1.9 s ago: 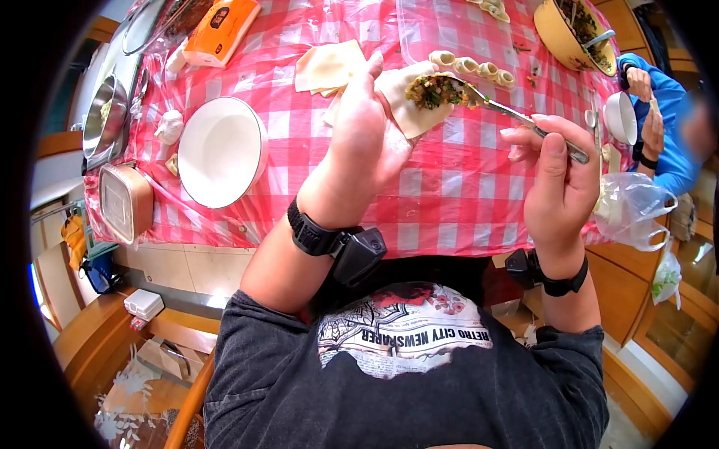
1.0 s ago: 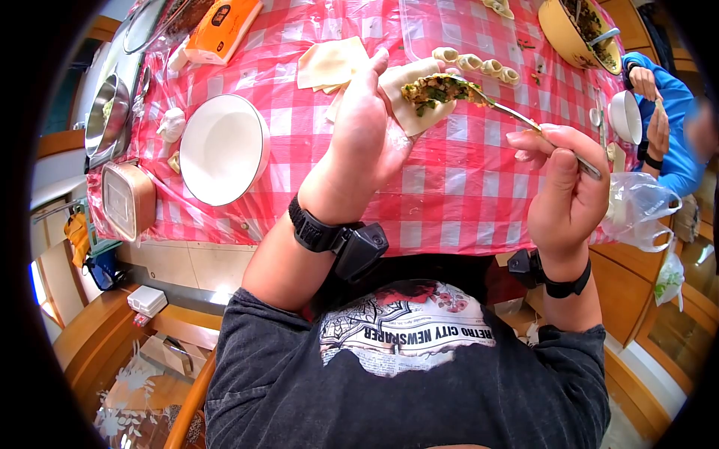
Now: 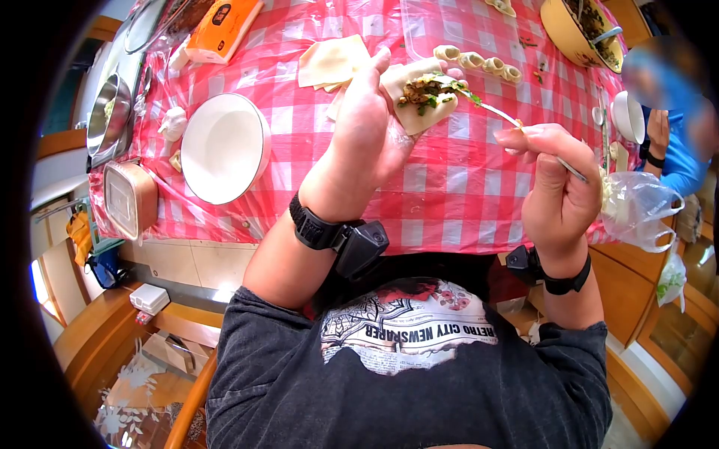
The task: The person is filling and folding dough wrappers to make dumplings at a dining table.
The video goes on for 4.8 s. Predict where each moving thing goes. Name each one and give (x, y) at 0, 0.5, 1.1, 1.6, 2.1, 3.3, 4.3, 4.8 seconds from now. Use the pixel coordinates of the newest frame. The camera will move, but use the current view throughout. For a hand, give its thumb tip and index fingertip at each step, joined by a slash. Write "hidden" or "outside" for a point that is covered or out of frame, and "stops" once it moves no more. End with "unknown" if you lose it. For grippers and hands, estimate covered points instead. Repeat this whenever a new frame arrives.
metal spoon: (500, 113) (594, 70) (598, 39) (596, 45) (599, 54) stops
left hand: (379, 52)/(442, 59) (382, 51)/(443, 60) (385, 50)/(446, 58) (382, 50)/(443, 58) (382, 47)/(444, 58) (384, 47)/(446, 59) (381, 47)/(444, 58) (373, 36)/(447, 48)
right hand: (540, 148)/(531, 131) (664, 108)/(643, 87) (615, 37)/(607, 32) (609, 39)/(607, 36) (622, 50)/(617, 61) (616, 56)/(616, 50) (606, 104)/(612, 78) (507, 104)/(496, 83)

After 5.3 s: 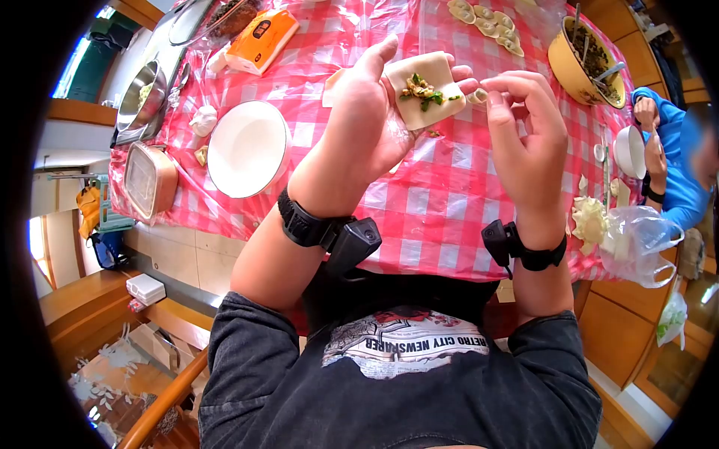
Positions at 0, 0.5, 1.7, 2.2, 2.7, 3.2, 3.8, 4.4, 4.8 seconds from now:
square dough wrapper with filling: (425, 91) (424, 102) (429, 107) (434, 111) (434, 112) (432, 112) (425, 104) (426, 106) (436, 114)
left hand: (387, 40)/(452, 54) (390, 55)/(446, 68) (392, 61)/(452, 73) (396, 66)/(460, 85) (399, 66)/(460, 85) (400, 63)/(458, 81) (382, 55)/(454, 79) (381, 54)/(448, 74) (402, 60)/(457, 86)
right hand: (492, 96)/(486, 85) (477, 119)/(472, 106) (463, 125)/(455, 106) (439, 148)/(430, 122) (441, 141)/(438, 119) (461, 128)/(459, 110) (461, 122)/(470, 84) (458, 121)/(464, 107) (459, 121)/(467, 112)

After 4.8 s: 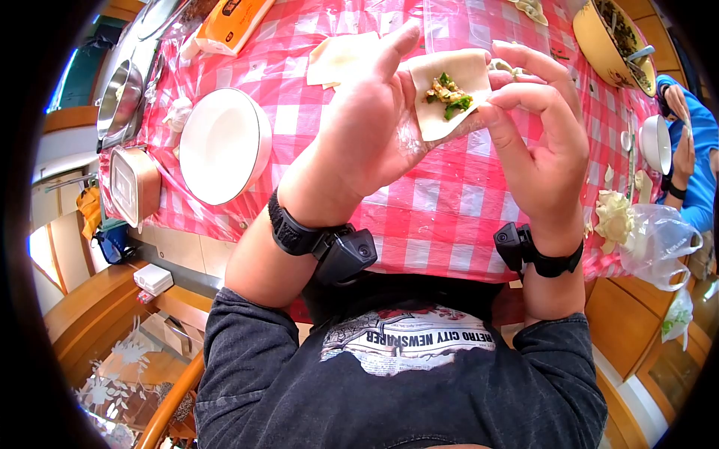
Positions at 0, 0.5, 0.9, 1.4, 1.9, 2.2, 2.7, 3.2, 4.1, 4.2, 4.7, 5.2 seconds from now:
square dough wrapper with filling: (451, 93) (467, 93) (472, 96) (475, 96) (481, 91) (475, 96) (485, 87) (514, 69) (494, 82) (494, 82) (491, 85) (496, 87)
left hand: (401, 21)/(477, 56) (437, 49)/(497, 63) (438, 57)/(499, 68) (442, 60)/(500, 70) (433, 38)/(499, 63) (437, 43)/(490, 63) (439, 40)/(496, 66) (436, 43)/(474, 65) (463, 63)/(463, 69) (463, 62)/(461, 66) (463, 66)/(452, 54) (471, 65)/(476, 69)
right hand: (482, 104)/(493, 93) (505, 89)/(516, 82) (510, 84)/(521, 77) (512, 79)/(523, 71) (516, 79)/(520, 74) (517, 79)/(519, 72) (520, 80)/(513, 66) (555, 69)/(543, 62) (534, 76)/(520, 66) stops

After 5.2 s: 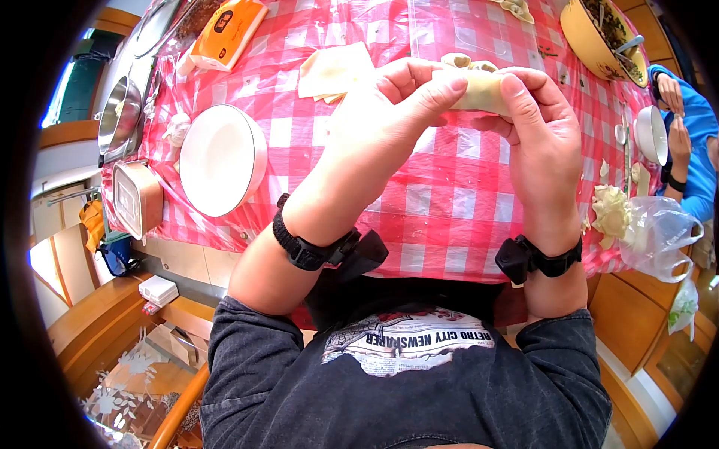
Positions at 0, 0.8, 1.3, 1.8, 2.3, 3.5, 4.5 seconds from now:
left hand: (449, 72)/(457, 74) (434, 59)/(444, 69) (444, 72)/(448, 78) (451, 78)/(452, 74) (454, 75)/(458, 76) (470, 97)/(468, 88) (468, 94)/(464, 84)
right hand: (516, 75)/(498, 68) (502, 80)/(483, 79) (505, 80)/(484, 81) (502, 83)/(481, 76) (499, 86)/(480, 76) (502, 95)/(488, 80) (488, 101)/(476, 93)

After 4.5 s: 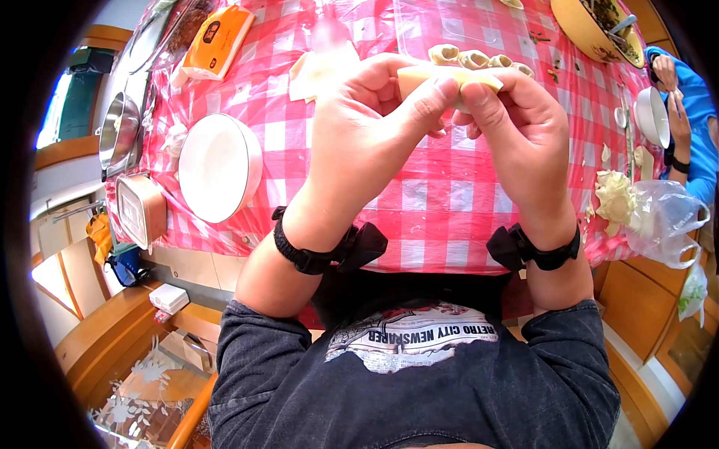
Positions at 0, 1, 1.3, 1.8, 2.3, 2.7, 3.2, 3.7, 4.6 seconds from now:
square dough wrapper with filling: (453, 84) (463, 72) (466, 69) (466, 68) (471, 66) (464, 72) (455, 88) (463, 72) (452, 67)
left hand: (449, 83)/(447, 74) (428, 66)/(443, 78) (434, 69)/(444, 82) (437, 70)/(443, 80) (434, 68)/(441, 79) (441, 72)/(446, 73) (448, 79)/(450, 77) (450, 84)/(447, 77) (453, 85)/(445, 70)
right hand: (472, 89)/(459, 82) (492, 78)/(476, 66) (492, 77)/(475, 67) (486, 79)/(471, 68) (493, 75)/(476, 68) (485, 78)/(469, 67) (473, 87)/(463, 78) stops

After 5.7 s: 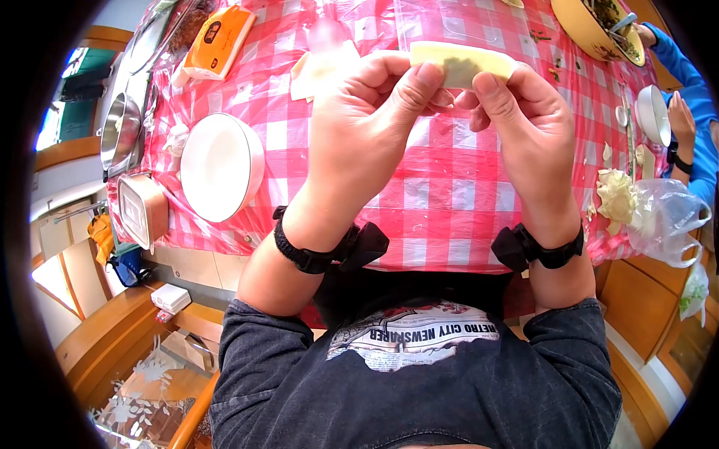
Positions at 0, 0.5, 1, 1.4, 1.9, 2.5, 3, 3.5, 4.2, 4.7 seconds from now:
square dough wrapper with filling: (461, 65) (466, 63) (481, 66) (478, 69) (472, 66) (473, 66) (476, 70) (473, 72) (479, 106) (486, 107)
left hand: (434, 69)/(438, 64) (416, 60)/(423, 28) (463, 105)/(453, 23) (424, 86)/(423, 55) (421, 77)/(427, 58) (422, 78)/(431, 57) (436, 77)/(435, 58) (425, 74)/(420, 51) (455, 119)/(487, 78) (471, 145)/(487, 121)
right hand: (480, 80)/(462, 67) (498, 69)/(475, 59) (530, 66)/(492, 50) (516, 98)/(506, 38) (497, 102)/(508, 62) (505, 95)/(513, 70) (510, 94)/(521, 66) (507, 83)/(518, 65) (516, 68)/(498, 60) (502, 71)/(485, 64)

